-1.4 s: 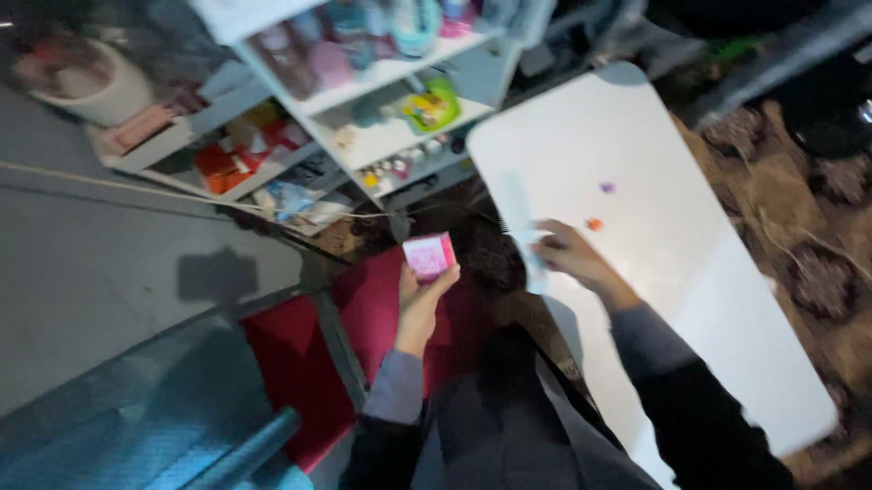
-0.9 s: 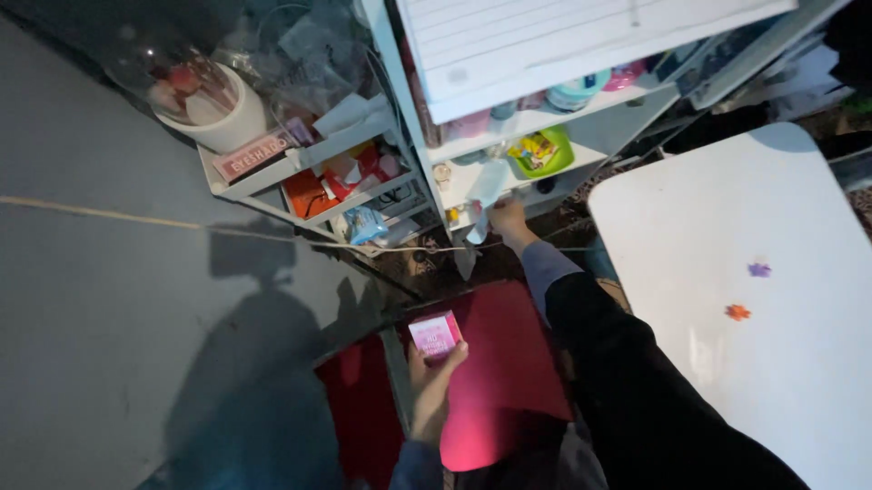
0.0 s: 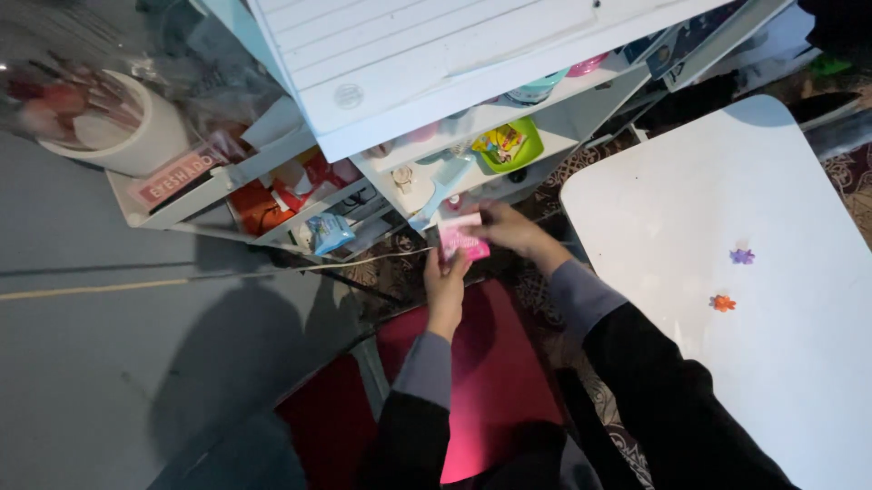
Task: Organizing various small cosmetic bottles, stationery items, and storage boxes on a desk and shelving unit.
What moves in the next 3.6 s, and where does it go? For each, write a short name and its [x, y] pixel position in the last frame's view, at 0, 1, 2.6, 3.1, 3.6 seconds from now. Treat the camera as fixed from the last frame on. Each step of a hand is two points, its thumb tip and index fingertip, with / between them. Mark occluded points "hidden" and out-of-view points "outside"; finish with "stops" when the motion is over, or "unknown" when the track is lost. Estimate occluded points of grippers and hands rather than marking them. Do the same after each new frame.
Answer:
small pink and white box: [463, 238] [494, 144] [455, 128] stops
small orange hair clip: [722, 302] [722, 302] outside hidden hidden
small purple hair clip: [741, 256] [741, 256] outside hidden hidden
left hand: [460, 251]/[455, 243] [411, 214]/[417, 214] [396, 286]/[398, 275] [365, 286]/[365, 276] [391, 266]/[390, 259]
right hand: [465, 232]/[461, 215] [519, 169]/[523, 156] [582, 5]/outside unknown

